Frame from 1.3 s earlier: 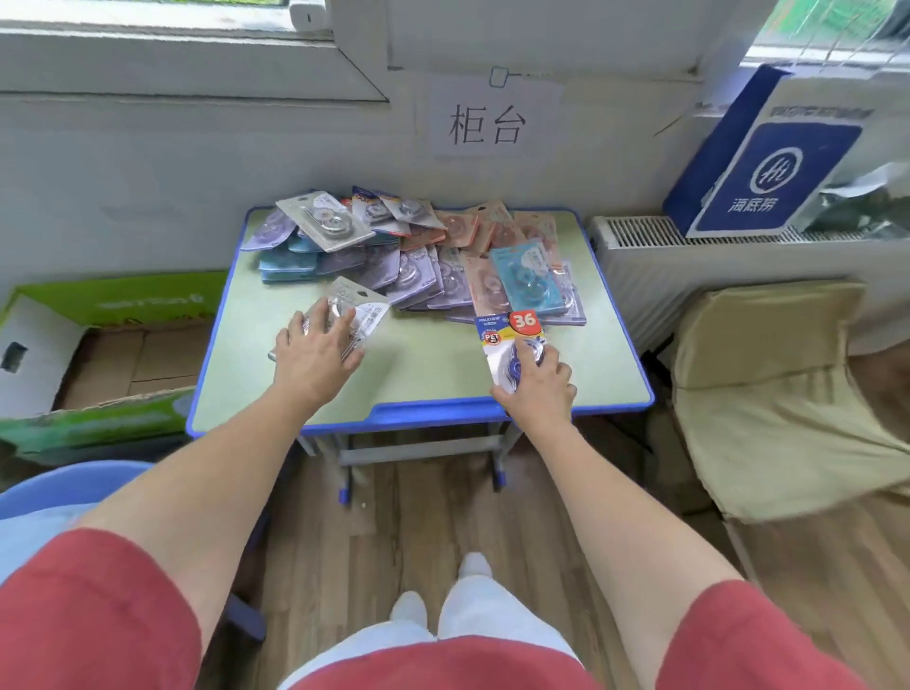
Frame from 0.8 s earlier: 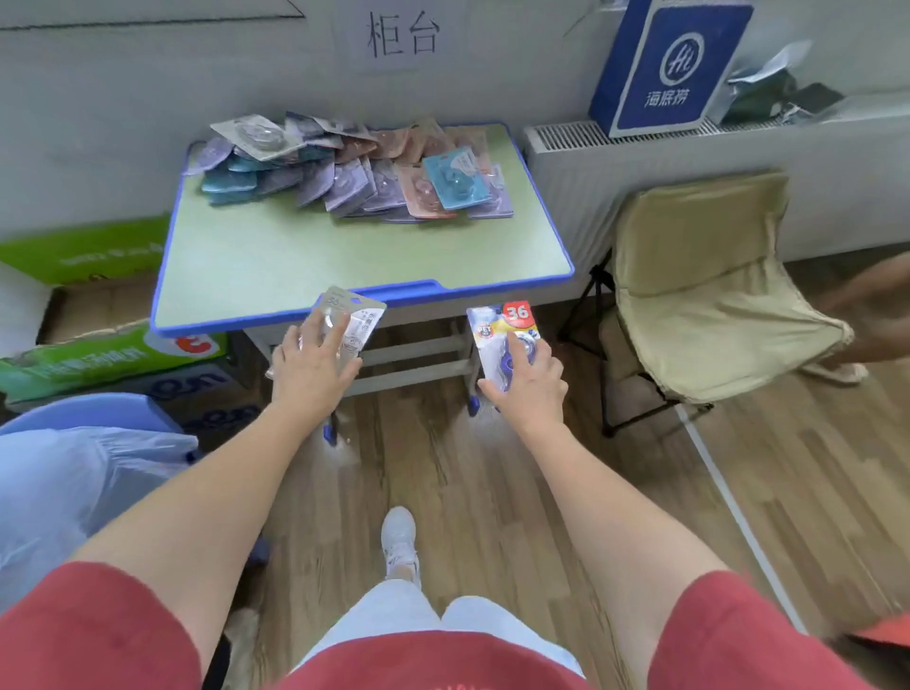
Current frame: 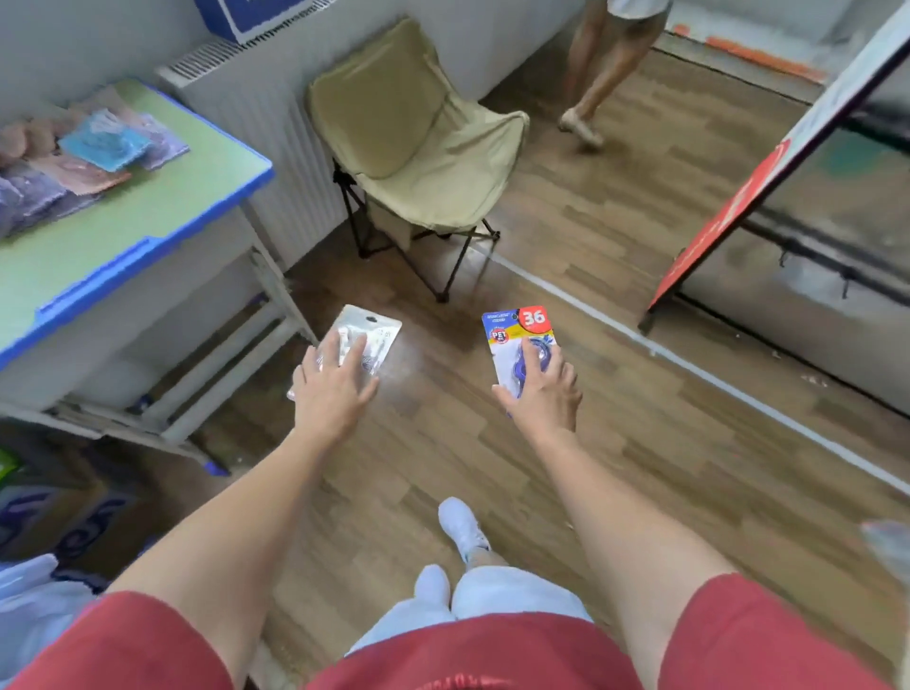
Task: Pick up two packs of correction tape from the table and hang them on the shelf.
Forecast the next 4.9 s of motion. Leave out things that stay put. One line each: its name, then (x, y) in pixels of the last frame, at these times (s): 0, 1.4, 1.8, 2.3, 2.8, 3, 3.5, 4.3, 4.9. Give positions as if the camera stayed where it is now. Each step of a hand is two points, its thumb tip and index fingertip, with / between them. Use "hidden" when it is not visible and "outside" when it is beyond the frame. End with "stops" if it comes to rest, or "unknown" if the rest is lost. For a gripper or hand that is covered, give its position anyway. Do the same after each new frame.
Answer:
beige correction tape pack: (353, 349) outside outside outside outside outside outside outside outside
blue and red 36 correction tape pack: (520, 349) outside outside outside outside outside outside outside outside
left hand: (374, 375)/(357, 336) outside outside outside outside outside outside outside outside
right hand: (496, 385)/(530, 340) outside outside outside outside outside outside outside outside

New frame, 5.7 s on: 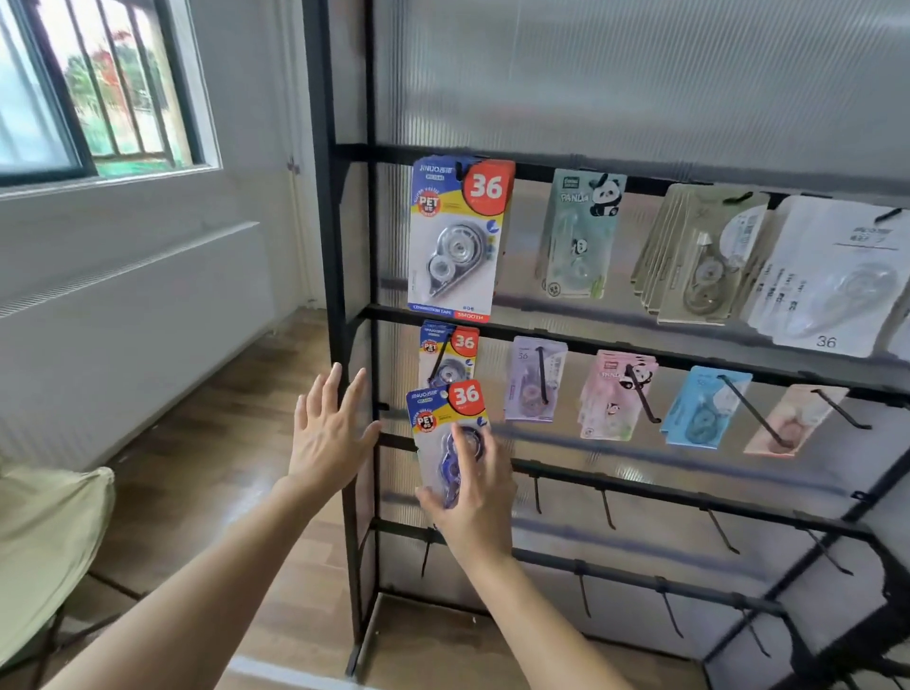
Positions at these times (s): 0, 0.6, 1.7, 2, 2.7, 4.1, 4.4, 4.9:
blue and red 36 correction tape pack: (451, 440) (404, 417) (438, 361) (434, 362) (425, 375) hidden hidden hidden
left hand: (379, 413)/(356, 359) (364, 412)/(357, 358) (369, 380)/(374, 319) (367, 384)/(371, 326) (350, 510)/(353, 449) unknown
right hand: (415, 485)/(457, 425) (382, 464)/(431, 412) (424, 403)/(452, 356) (443, 416)/(451, 364) (448, 550)/(463, 489) unknown

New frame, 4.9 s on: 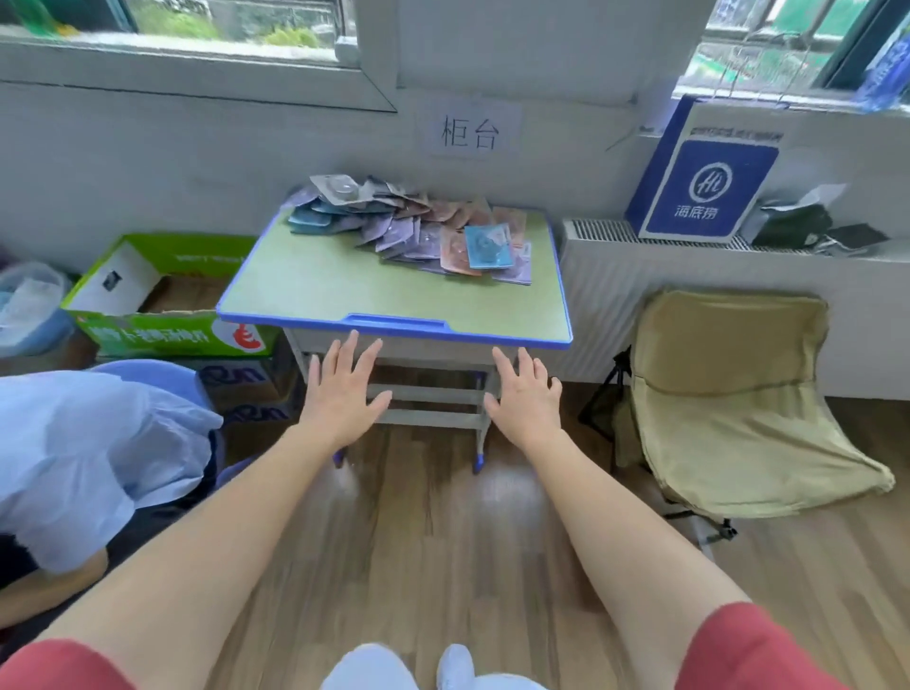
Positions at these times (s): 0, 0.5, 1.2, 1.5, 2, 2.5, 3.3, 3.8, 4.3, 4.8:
beige correction tape pack: (341, 188) (341, 188) (339, 189) (337, 192) (337, 192) (335, 214) (379, 300) (431, 393) (542, 655) outside
blue and red 36 correction tape pack: hidden hidden (398, 188) (401, 194) (406, 193) (413, 210) (468, 303) (526, 450) outside hidden
left hand: (386, 383)/(374, 331) (367, 262)/(355, 225) (365, 189)/(345, 168) (372, 202)/(349, 179) (369, 203)/(350, 178) (359, 226)/(350, 203) (410, 321)/(398, 280) (451, 433)/(462, 377) outside/(596, 669) outside
right hand: (488, 389)/(499, 342) (453, 274)/(462, 242) (394, 186)/(406, 172) (383, 196)/(399, 186) (390, 203)/(402, 188) (392, 222)/(410, 201) (443, 317)/(465, 290) (486, 454)/(528, 431) outside unknown

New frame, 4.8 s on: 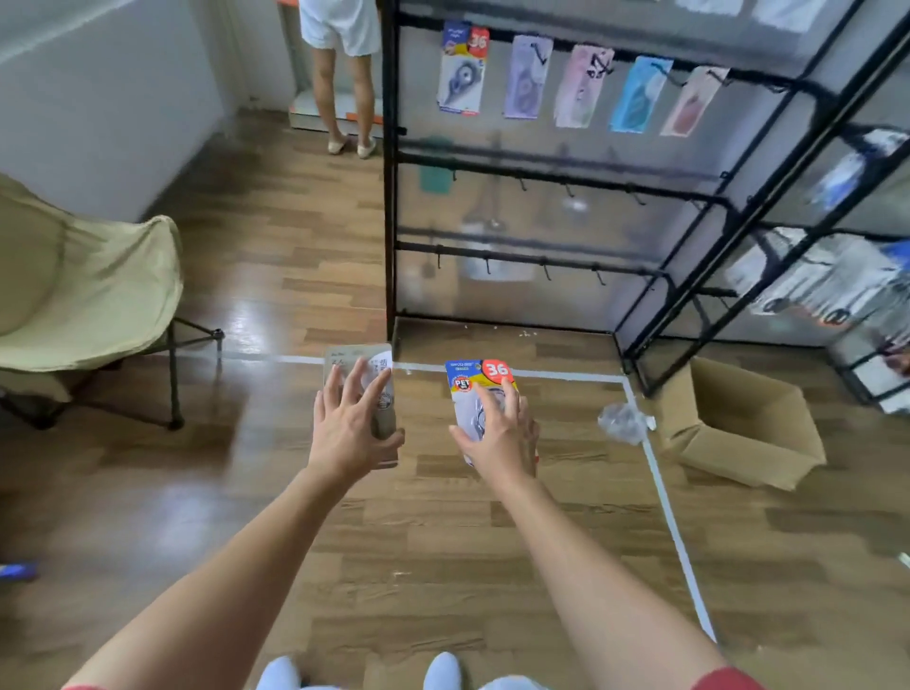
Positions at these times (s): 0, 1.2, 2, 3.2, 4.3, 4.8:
beige correction tape pack: (360, 403) (551, 135) (462, 114) (401, 109) (419, 118) (501, 140)
blue and red 36 correction tape pack: (485, 407) (662, 140) (549, 73) (470, 88) (462, 71) (462, 71)
left hand: (402, 427)/(383, 361) (596, 145)/(586, 98) (504, 122)/(489, 78) (433, 116)/(423, 76) (444, 136)/(442, 87) (524, 152)/(518, 103)
right hand: (452, 422)/(479, 380) (631, 155)/(660, 127) (530, 94)/(546, 59) (448, 105)/(468, 65) (471, 111)/(487, 76) (514, 141)/(515, 131)

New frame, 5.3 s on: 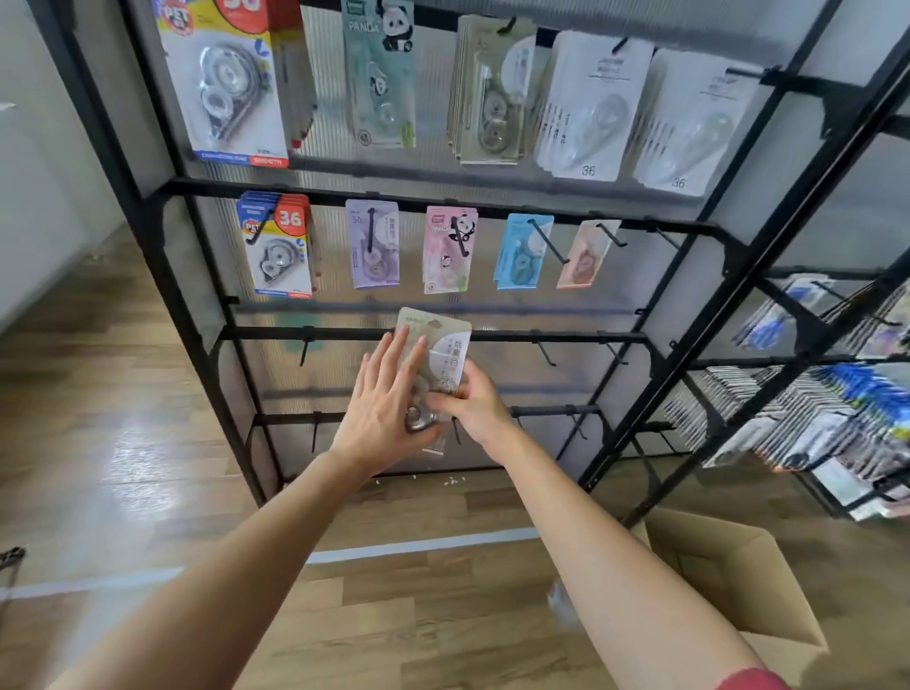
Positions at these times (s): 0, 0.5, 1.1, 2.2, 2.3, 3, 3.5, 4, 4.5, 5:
beige correction tape pack: (425, 373) (503, 280) (511, 121) (489, 105) (489, 105) (489, 105) hidden hidden hidden hidden
left hand: (441, 421)/(423, 338) (413, 365)/(395, 289) (422, 259)/(399, 192) (410, 266)/(396, 209) (413, 279)/(402, 218) (356, 495)/(337, 430) outside unknown
right hand: (420, 401)/(428, 364) (499, 302)/(509, 274) (517, 122)/(542, 89) (498, 174)/(531, 131) (493, 198)/(523, 152) (451, 447)/(466, 387) outside/(262, 622) outside unknown

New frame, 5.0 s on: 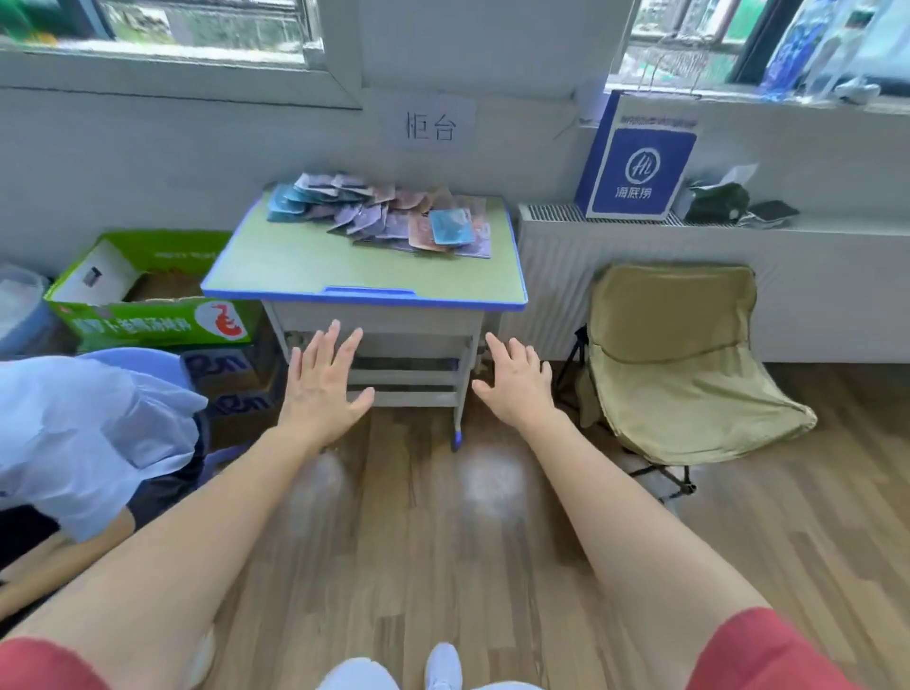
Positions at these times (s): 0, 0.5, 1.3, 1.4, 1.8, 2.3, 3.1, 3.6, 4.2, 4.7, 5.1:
blue and red 36 correction tape pack: (351, 184) (351, 184) (354, 166) (355, 170) (357, 179) (359, 186) (366, 190) (380, 229) (437, 328) (517, 469) outside
light blue correction tape pack: (452, 226) (452, 226) (453, 226) (453, 227) (453, 230) (455, 230) (458, 230) (462, 266) (532, 388) (619, 617) outside
left hand: (368, 381)/(354, 322) (375, 271)/(365, 230) (375, 197)/(364, 173) (375, 189)/(363, 169) (376, 191)/(362, 175) (378, 199)/(361, 181) (382, 208)/(370, 182) (394, 255)/(384, 221) (450, 362)/(443, 317) (521, 519)/(535, 452) outside
right hand: (476, 376)/(492, 330) (448, 269)/(461, 239) (432, 228)/(446, 215) (435, 229)/(450, 215) (433, 232)/(450, 217) (433, 232)/(451, 216) (434, 226)/(455, 215) (444, 268)/(461, 249) (508, 393)/(535, 366) (578, 602)/(637, 586) outside

